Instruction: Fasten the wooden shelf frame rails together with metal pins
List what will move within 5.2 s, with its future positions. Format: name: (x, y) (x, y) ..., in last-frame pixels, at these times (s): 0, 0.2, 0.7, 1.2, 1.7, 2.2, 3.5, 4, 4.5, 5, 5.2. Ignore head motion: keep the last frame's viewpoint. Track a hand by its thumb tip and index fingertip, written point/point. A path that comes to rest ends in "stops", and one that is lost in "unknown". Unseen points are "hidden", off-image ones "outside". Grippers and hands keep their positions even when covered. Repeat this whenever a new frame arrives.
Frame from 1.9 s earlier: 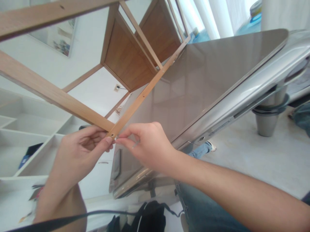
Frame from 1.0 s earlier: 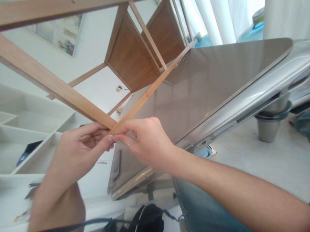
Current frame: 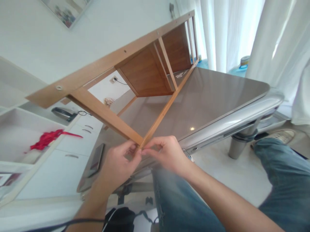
wooden shelf frame: (144, 76) (147, 81) (148, 86) (145, 88) (147, 88) stops
small metal hex key: hidden hidden hidden (170, 158) (172, 163) (161, 157) (161, 156) (164, 159) stops
left hand: (140, 151)/(140, 151) (145, 155)/(146, 157) (152, 157)/(152, 160) stops
right hand: (142, 151)/(144, 152) (148, 155)/(149, 156) (159, 158)/(155, 158) (169, 166)/(168, 159) (174, 165)/(174, 170) (165, 159)/(162, 160) (172, 164)/(161, 155) (169, 162)/(164, 162) (173, 165)/(165, 161) (173, 168)/(165, 156) (172, 166)/(167, 159)

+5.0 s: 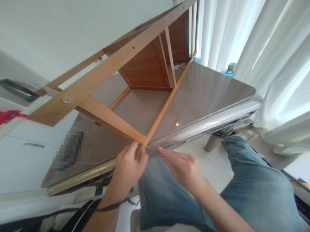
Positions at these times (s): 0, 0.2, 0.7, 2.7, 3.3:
wooden shelf frame: (144, 70) (144, 70) (148, 70) (154, 74) (154, 74)
small metal hex key: (156, 150) (156, 150) (182, 139) (192, 142) (191, 141)
metal screw pin: (148, 148) (148, 148) (170, 141) (182, 140) (182, 140)
left hand: (141, 150)/(141, 152) (143, 150)/(142, 153) (164, 148)/(165, 144) (105, 135)/(104, 128) (105, 135)/(102, 128)
right hand: (163, 159)/(157, 148) (162, 158)/(158, 151) (184, 142)/(182, 137) (197, 149)/(198, 141) (198, 150)/(197, 142)

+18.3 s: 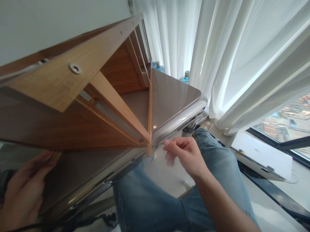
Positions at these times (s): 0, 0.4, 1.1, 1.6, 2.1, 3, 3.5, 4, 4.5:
wooden shelf frame: (119, 77) (119, 77) (119, 77) (121, 77) (119, 77) (103, 70) (103, 70) (91, 59) (70, 71)
small metal hex key: (161, 144) (162, 143) (161, 145) (162, 144) (162, 145) (190, 132) (192, 131) (189, 132) hidden
left hand: (58, 162)/(51, 152) (57, 161)/(49, 152) (56, 162)/(50, 154) (53, 163)/(49, 156) (52, 162)/(49, 156) outside unknown
right hand: (164, 141)/(165, 154) (164, 142)/(165, 141) (166, 150)/(161, 142) (166, 136)/(161, 145) (167, 138)/(166, 149) (193, 126)/(187, 138) (195, 129)/(184, 126) (193, 138)/(184, 134) unknown

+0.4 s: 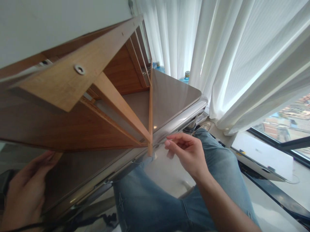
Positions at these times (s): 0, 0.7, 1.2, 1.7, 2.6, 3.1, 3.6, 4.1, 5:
wooden shelf frame: (120, 77) (120, 77) (122, 78) (121, 78) (104, 71) (104, 71) (93, 60) (72, 72) (59, 72)
small metal hex key: (163, 143) (162, 145) (163, 144) (163, 144) (190, 132) (192, 131) (189, 132) (108, 129) hidden
left hand: (58, 161)/(51, 152) (57, 162)/(51, 154) (54, 163)/(50, 156) (54, 162)/(50, 156) outside unknown
right hand: (165, 142)/(166, 141) (167, 150)/(161, 142) (167, 136)/(161, 145) (168, 138)/(166, 149) (194, 126)/(188, 138) (196, 129)/(185, 126) (193, 138)/(185, 134) unknown

